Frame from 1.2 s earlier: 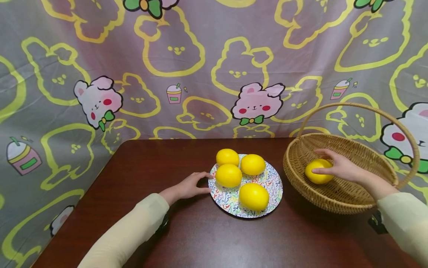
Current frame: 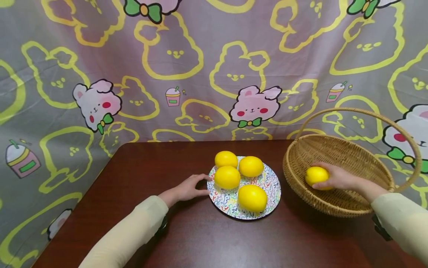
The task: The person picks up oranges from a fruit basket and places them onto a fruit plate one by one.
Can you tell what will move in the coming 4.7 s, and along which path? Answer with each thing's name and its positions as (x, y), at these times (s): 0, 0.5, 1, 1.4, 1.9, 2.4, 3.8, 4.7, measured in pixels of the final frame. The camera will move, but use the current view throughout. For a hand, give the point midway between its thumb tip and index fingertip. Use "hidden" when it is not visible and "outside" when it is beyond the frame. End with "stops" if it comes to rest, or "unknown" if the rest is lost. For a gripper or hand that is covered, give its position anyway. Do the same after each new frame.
yellow lemon-like orange: (319, 178) (319, 175) (318, 169) (319, 166) (321, 163) (317, 163) (286, 174) (257, 198)
right hand: (312, 176) (312, 173) (312, 168) (313, 165) (315, 161) (311, 162) (277, 174) (251, 198)

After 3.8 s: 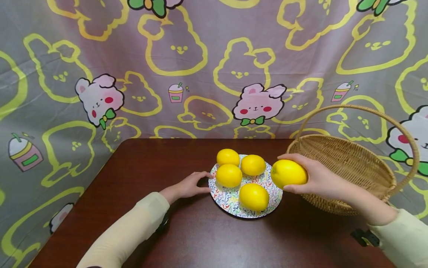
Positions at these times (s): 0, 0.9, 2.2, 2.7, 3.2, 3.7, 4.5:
yellow lemon-like orange: (289, 174) (260, 198) (244, 208) (242, 204) (242, 199) (239, 197) (238, 196)
yellow lemon-like orange: (254, 197) hidden (254, 191) (262, 187) stops
right hand: (280, 175) (253, 198) (236, 208) (235, 204) (235, 200) (234, 197) (233, 196)

